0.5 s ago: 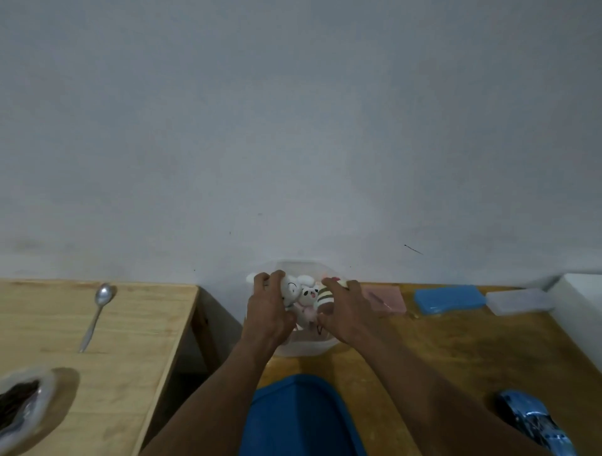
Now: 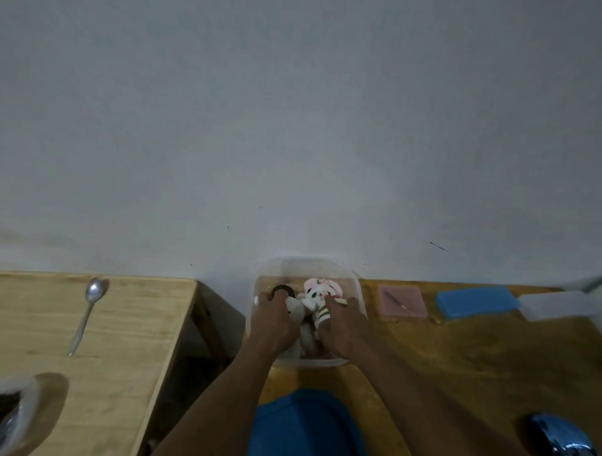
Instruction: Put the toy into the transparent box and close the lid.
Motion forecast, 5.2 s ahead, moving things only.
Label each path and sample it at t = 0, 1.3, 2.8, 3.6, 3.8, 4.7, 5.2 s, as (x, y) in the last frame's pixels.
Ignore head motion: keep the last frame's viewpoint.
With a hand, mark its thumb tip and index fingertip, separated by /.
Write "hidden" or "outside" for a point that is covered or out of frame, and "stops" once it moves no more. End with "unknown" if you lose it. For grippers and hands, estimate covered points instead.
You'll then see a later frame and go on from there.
white plush toy: (292, 311) (288, 329) hidden hidden hidden hidden hidden
striped plush toy: (324, 314) (330, 336) hidden hidden hidden hidden hidden
blue plastic box lid: (306, 434) (306, 434) (303, 373) (306, 305) stops
left hand: (299, 320)/(287, 291) (281, 357)/(281, 328) outside/(219, 437) (275, 364)/(247, 308) (272, 350)/(251, 303) (272, 333)/(257, 299) (273, 333)/(256, 303)
right hand: (320, 319)/(328, 290) (339, 353)/(343, 334) outside/(376, 444) (359, 348)/(368, 315) (352, 336)/(362, 307) (355, 315)/(358, 306) (355, 314)/(358, 310)

